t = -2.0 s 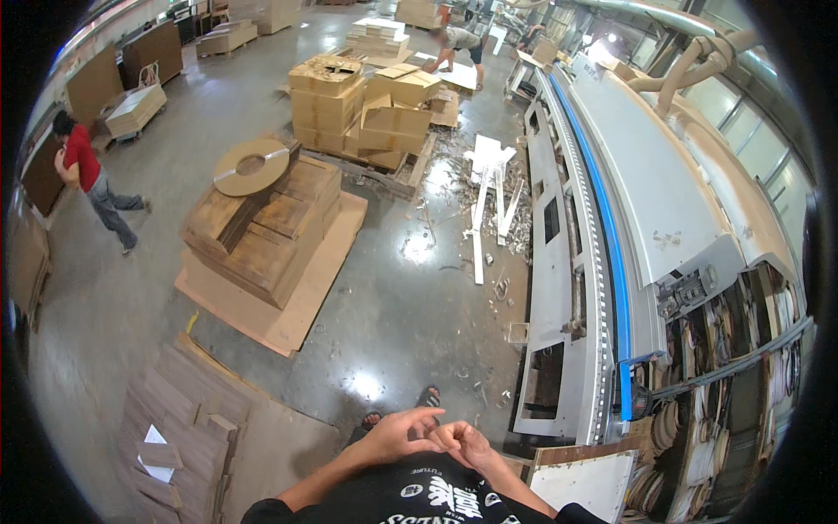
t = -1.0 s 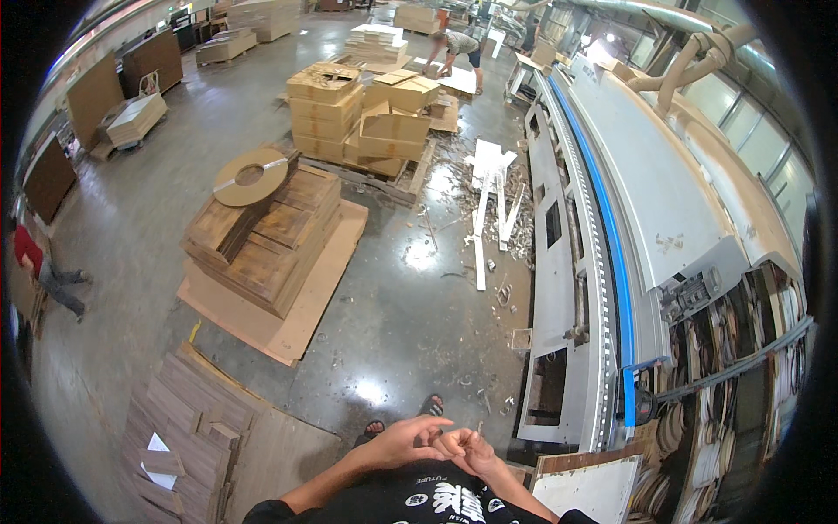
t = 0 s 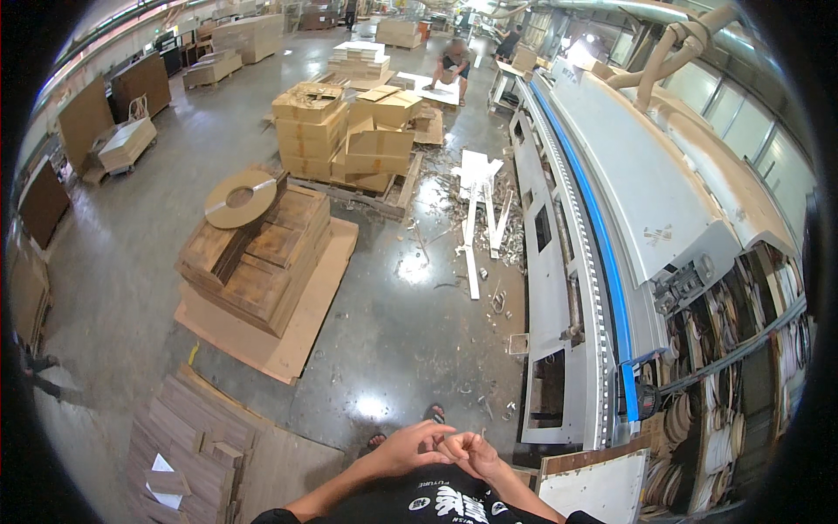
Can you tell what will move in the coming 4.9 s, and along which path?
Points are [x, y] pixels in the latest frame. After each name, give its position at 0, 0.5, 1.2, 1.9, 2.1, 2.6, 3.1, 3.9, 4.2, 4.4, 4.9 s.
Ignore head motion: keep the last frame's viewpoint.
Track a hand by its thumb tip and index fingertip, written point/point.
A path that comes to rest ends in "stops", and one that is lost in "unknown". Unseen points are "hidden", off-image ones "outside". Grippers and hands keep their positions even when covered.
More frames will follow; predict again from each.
left hand: [446, 461]/[452, 430] [448, 475]/[455, 445] [469, 495]/[479, 466] outside/[530, 514] outside/[532, 519] outside/[549, 523] outside outside outside outside outside
right hand: [481, 435]/[465, 459] [486, 449]/[468, 473] [510, 473]/[488, 492] [551, 515]/outside [552, 523]/outside outside outside outside outside outside outside

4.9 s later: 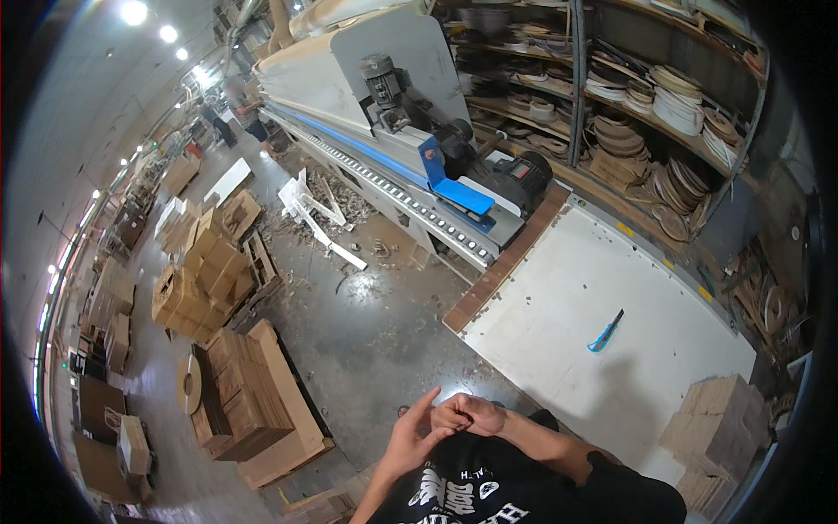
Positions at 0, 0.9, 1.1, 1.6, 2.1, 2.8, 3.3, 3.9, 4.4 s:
left hand: [451, 432]/[437, 391] [459, 425]/[449, 386] [461, 427]/[451, 389] [455, 439]/[443, 410] [419, 427]/[407, 392] [416, 420]/[401, 386] [400, 398]/[376, 368] [409, 396]/[356, 369] [415, 392]/[374, 357]
right hand: [466, 395]/[468, 421] [471, 391]/[475, 413] [471, 391]/[476, 413] [460, 423]/[474, 433] [438, 469]/[446, 435] [429, 464]/[433, 434] [426, 417]/[419, 381] [441, 432]/[430, 367] [449, 432]/[439, 367]

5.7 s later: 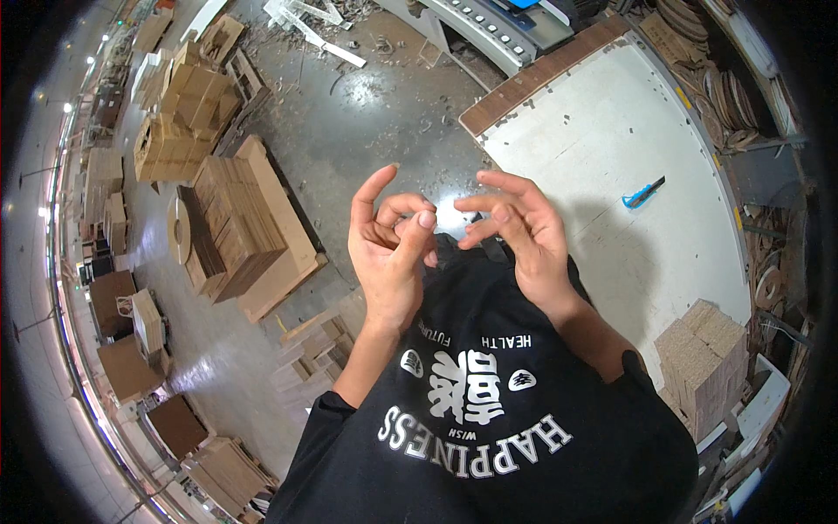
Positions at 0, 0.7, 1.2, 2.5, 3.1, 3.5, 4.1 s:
left hand: [426, 212]/[391, 170] [434, 220]/[377, 169] [448, 214]/[410, 170] [436, 166]/[471, 138] [405, 135]/[421, 139] [437, 132]/[450, 138] [450, 174]/[463, 186]
right hand: [492, 214]/[476, 179] [492, 244]/[480, 172] [497, 223]/[493, 160] [478, 191]/[494, 144] [472, 218]/[490, 214] [454, 289]/[457, 305] [463, 285]/[467, 296]

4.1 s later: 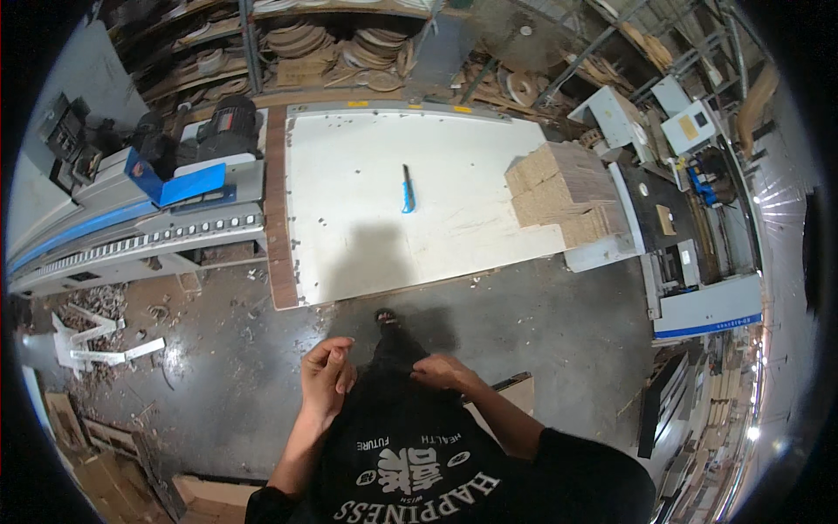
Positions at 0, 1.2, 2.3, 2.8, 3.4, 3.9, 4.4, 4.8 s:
left hand: [337, 349]/[349, 343] [382, 240]/[391, 225] [462, 240]/[469, 241] [464, 229]/[467, 238] [458, 236]/[454, 240] [612, 221]/[593, 181] [623, 247]/[588, 239] [472, 185]/[445, 182]
right hand: [413, 375]/[423, 375] [432, 238]/[446, 211] stops

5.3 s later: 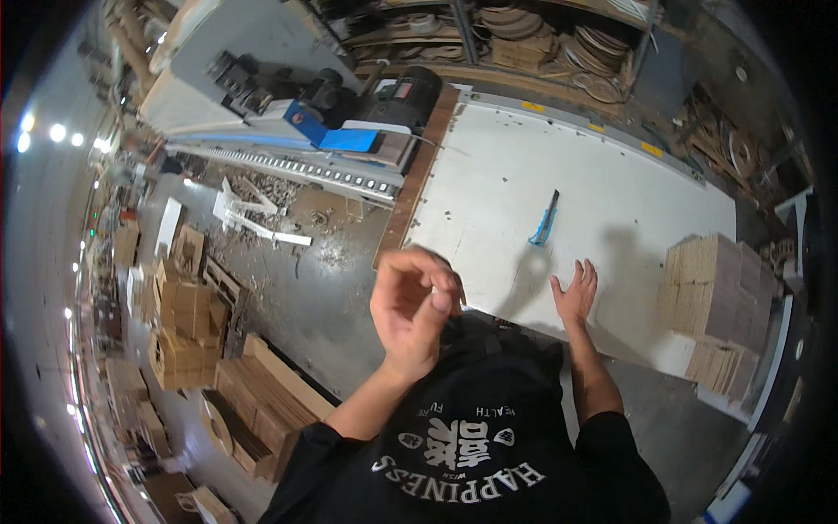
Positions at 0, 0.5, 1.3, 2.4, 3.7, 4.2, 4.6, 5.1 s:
small grey-brown wood panel with edge strip: [393, 148] [393, 148] [393, 148] [393, 148] [462, 173] [502, 257] [512, 302] [557, 318]
left hand: [446, 293]/[436, 273] [448, 338]/[452, 340] [519, 224]/[507, 194] [526, 217]/[514, 186] [465, 193]/[469, 147] [498, 289]/[505, 225] [505, 338]/[524, 261] [547, 344]/[570, 274]
right hand: [555, 279]/[580, 262] [552, 282]/[577, 264] [560, 372]/[571, 365] [530, 373]/[542, 366] [546, 397]/[554, 395] [551, 341]/[560, 331] [530, 276]/[530, 258] [561, 311]/[571, 281]

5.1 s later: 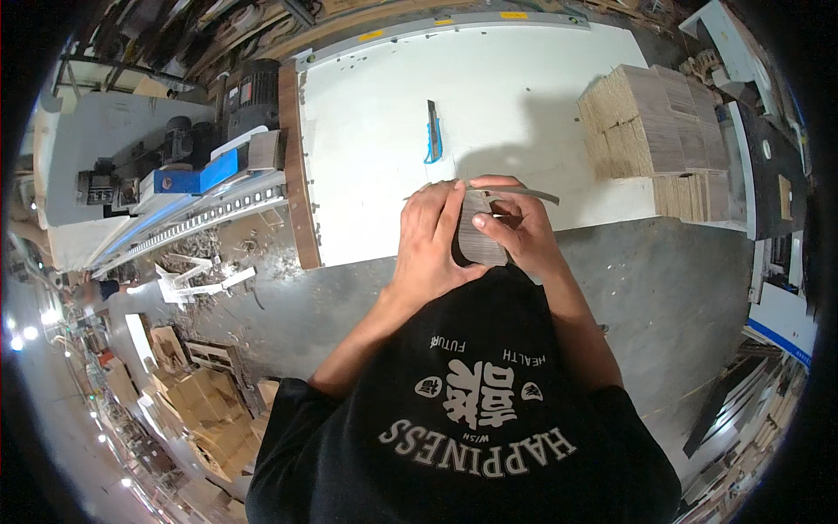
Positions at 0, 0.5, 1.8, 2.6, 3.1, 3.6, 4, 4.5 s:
small grey-brown wood panel with edge strip: [481, 229] [502, 243] [388, 208] hidden hidden hidden hidden hidden
small grey-brown wood panel with edge strip: hidden hidden [273, 148] [392, 201] [375, 209] [375, 209] [375, 209] hidden
small grey-brown wood panel with edge strip: hidden hidden hidden hidden [283, 149] [350, 142] [369, 143] [388, 209]
left hand: [485, 260]/[463, 184] [513, 256]/[513, 203] [342, 192]/[331, 130] [414, 230]/[394, 172] [381, 214]/[366, 151] [341, 169]/[338, 123] [364, 176]/[350, 129] [361, 202]/[371, 148]
right hand: [477, 223]/[472, 188] [518, 222]/[513, 207] [482, 260]/[499, 240] [444, 287]/[460, 268] [435, 282]/[450, 260] [435, 290]/[452, 269] [437, 293]/[456, 274] [434, 286]/[452, 265]

